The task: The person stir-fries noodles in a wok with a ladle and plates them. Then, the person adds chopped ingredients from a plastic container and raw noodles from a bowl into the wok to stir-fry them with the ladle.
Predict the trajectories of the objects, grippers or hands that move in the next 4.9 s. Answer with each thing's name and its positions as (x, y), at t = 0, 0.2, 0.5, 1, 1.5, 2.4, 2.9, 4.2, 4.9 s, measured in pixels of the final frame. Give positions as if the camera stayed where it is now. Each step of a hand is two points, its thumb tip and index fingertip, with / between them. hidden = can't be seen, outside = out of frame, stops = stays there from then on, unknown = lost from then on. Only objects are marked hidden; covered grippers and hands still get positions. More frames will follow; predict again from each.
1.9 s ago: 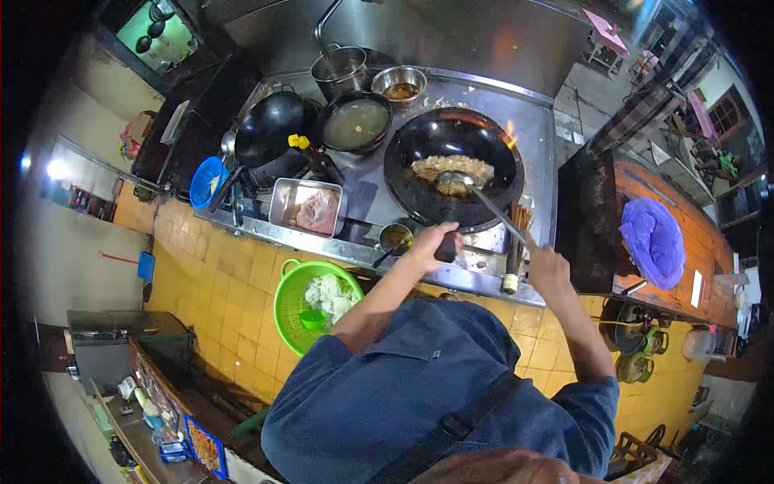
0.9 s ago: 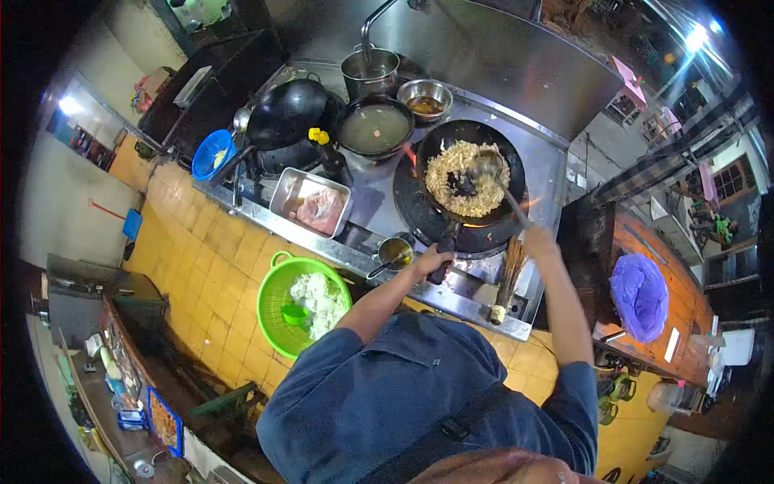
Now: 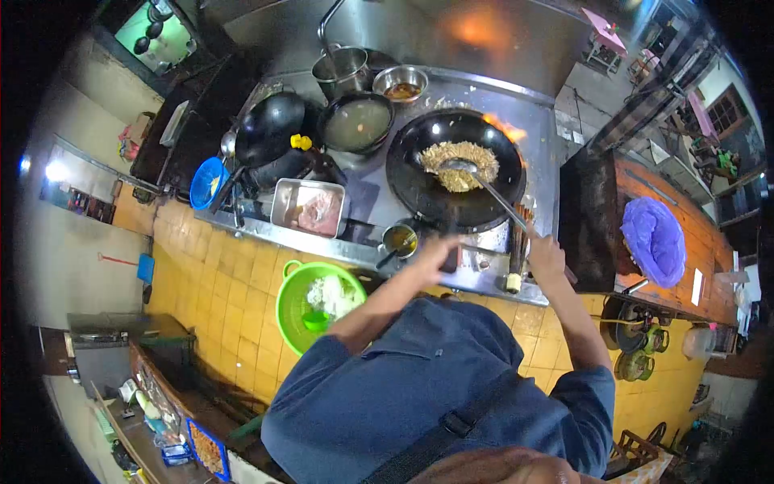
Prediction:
black wok with handle: (457, 169) (457, 168) (457, 149) (453, 148) (453, 147) (454, 149) (459, 150) (458, 149) (444, 173)
long metal ladle: (495, 195) (508, 177) (477, 185) (496, 176) (479, 185) (469, 180) (497, 180) (487, 189) (483, 194)
left hand: (462, 238)/(462, 246) (467, 261)/(466, 266) (458, 228)/(455, 229) (442, 248)/(437, 246) (436, 260)/(421, 252) (427, 275)/(420, 272) (462, 233)/(459, 243) (460, 236)/(456, 235) (476, 225)/(478, 231)
right hand: (538, 246)/(531, 222) (556, 238)/(553, 214) (496, 217)/(499, 217) (511, 215)/(517, 219) (501, 216)/(506, 213) (484, 214)/(490, 226) (507, 210)/(516, 213) (515, 220)/(516, 218) (505, 216)/(508, 209)

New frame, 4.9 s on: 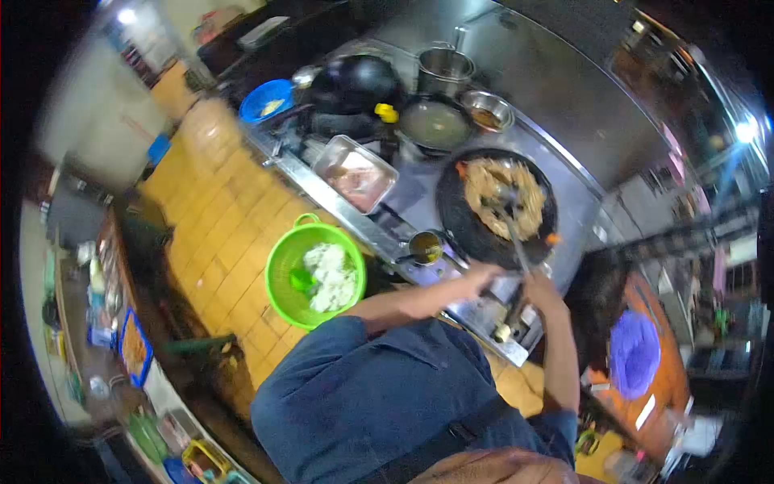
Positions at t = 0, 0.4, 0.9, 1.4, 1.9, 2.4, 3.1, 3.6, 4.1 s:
black wok with handle: (498, 208) (499, 215) (515, 214) (519, 194) (510, 211) (522, 224) (519, 199) stops
long metal ladle: (518, 243) (516, 256) (548, 252) (533, 222) (519, 240) (526, 259) (528, 236) stops
left hand: (504, 267)/(502, 273) (500, 293)/(496, 303) (495, 303)/(490, 308) (484, 264)/(480, 261) (509, 267)/(505, 275) (515, 308)/(510, 317) (484, 264)/(480, 264) stops
right hand: (528, 271)/(531, 266) (541, 317)/(541, 292) (560, 303)/(562, 287) (533, 259)/(535, 263) (536, 281)/(537, 270) (548, 322)/(549, 297) (532, 286)/(540, 266) (522, 289)/(529, 273) (539, 278)/(535, 271)

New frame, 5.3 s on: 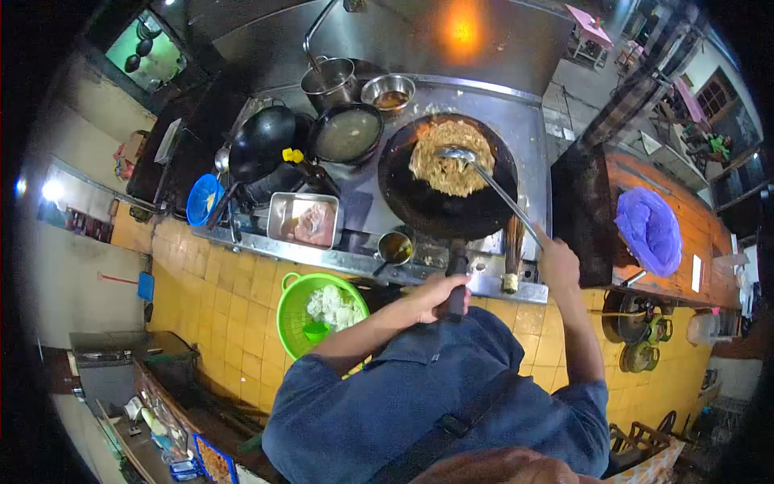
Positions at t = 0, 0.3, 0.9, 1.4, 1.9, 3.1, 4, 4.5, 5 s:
black wok with handle: (447, 179) (450, 157) (447, 185) (453, 180) (451, 163) (448, 156) (447, 184) (450, 167) (452, 153)
long metal ladle: (498, 191) (478, 182) (482, 204) (483, 215) (493, 183) (479, 194) (478, 212) (501, 183) (477, 200)
left hand: (469, 269)/(467, 276) (452, 234)/(449, 235) (473, 225)/(473, 235) (464, 247)/(464, 260) (452, 239)/(450, 242) (450, 235)/(447, 234) (480, 264)/(477, 272) (455, 241)/(452, 244) (451, 231)/(448, 234)
right hand: (543, 253)/(538, 220) (499, 231)/(504, 218) (532, 244)/(528, 223) (528, 259)/(521, 239) (521, 249)/(522, 222) (515, 220)/(511, 224) (528, 264)/(517, 241) (536, 248)/(537, 220) (494, 250)/(495, 225)

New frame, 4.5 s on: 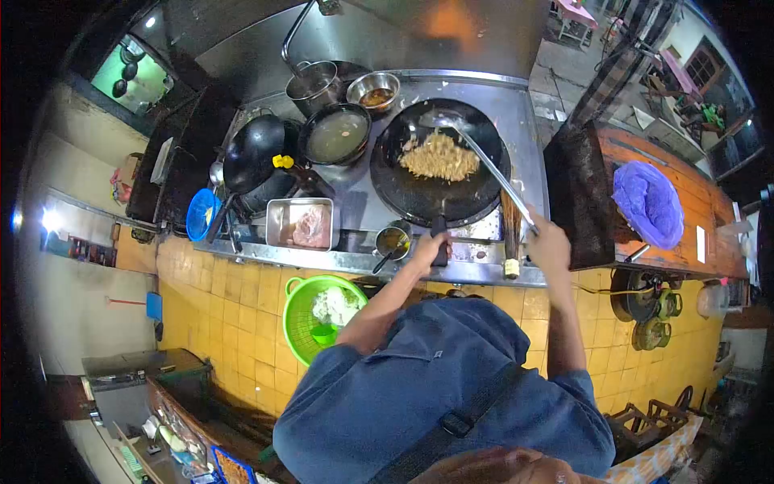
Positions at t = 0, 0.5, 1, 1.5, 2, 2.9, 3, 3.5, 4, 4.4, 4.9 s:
black wok with handle: (438, 157) (442, 144) (441, 167) (442, 168) (440, 176) (439, 169) (441, 168) (439, 170) (439, 169) (440, 146) (440, 146)
long metal ladle: (490, 167) (468, 187) (470, 205) (483, 200) (478, 201) (477, 213) (474, 206) (470, 193) (496, 176) (471, 180) (465, 196)
left hand: (450, 230)/(448, 234) (446, 221)/(443, 224) (448, 215)/(449, 223) (466, 245)/(466, 255) (478, 271)/(474, 281) (461, 228)/(461, 239) (457, 231)/(457, 240) (470, 260)/(469, 266) (460, 257)/(459, 263) (445, 221)/(438, 224) (429, 294)/(430, 292)
right hand: (531, 230)/(529, 201) (490, 236)/(489, 210) (524, 248)/(510, 222) (527, 249)/(521, 228) (521, 250)/(518, 229) (519, 253)/(510, 236) (510, 257)/(508, 239) (507, 249)/(507, 225) (539, 242)/(539, 212) (501, 225)/(500, 205) (477, 238)/(476, 238)

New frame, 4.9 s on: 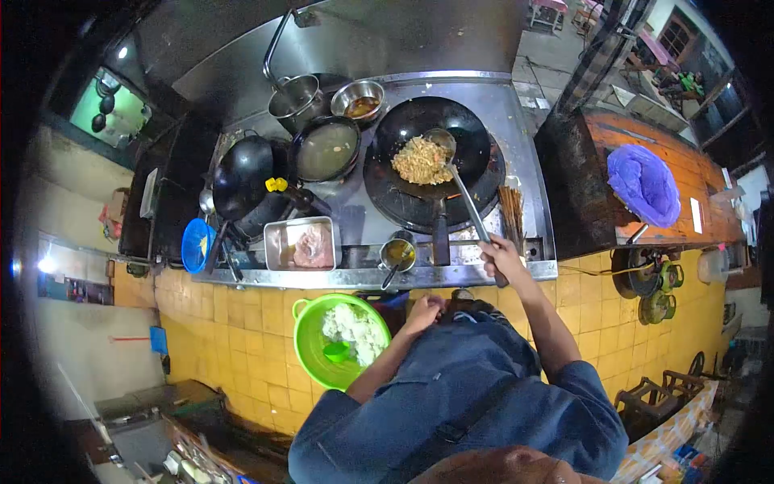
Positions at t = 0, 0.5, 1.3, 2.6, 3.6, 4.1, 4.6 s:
long metal ladle: (467, 200) (512, 233) (620, 410) (597, 475) outside stops
left hand: (441, 300)/(441, 298) (485, 296)/(485, 298) (594, 425)/(593, 421) (601, 458)/(601, 456) (585, 481)/(583, 478) outside outside
right hand: (483, 240)/(482, 241) (529, 286)/(521, 280) (553, 481)/(555, 477) outside outside outside unknown

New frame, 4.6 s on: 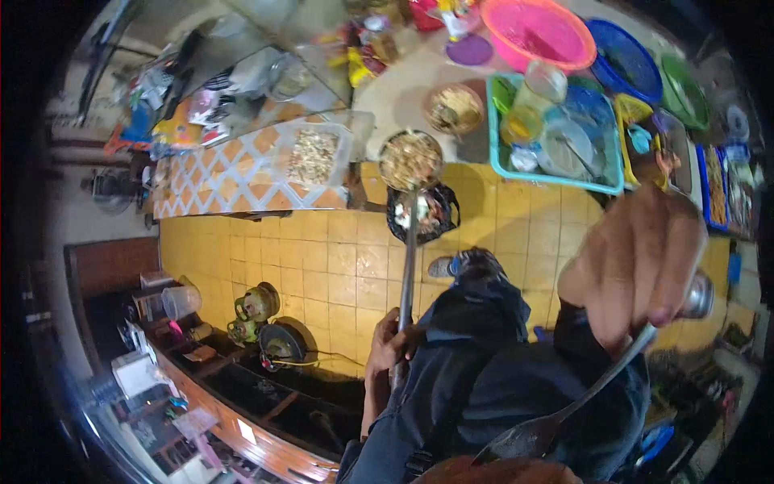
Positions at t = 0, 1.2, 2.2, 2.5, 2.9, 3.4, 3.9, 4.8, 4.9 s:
long metal ladle: (410, 254) (393, 459) outside outside outside outside outside outside outside
left hand: (415, 324)/(412, 326) (417, 449)/(415, 446) outside/(517, 480) outside outside outside outside outside outside
right hand: (683, 320)/(668, 308) (433, 459)/(437, 454) outside outside outside outside outside outside outside

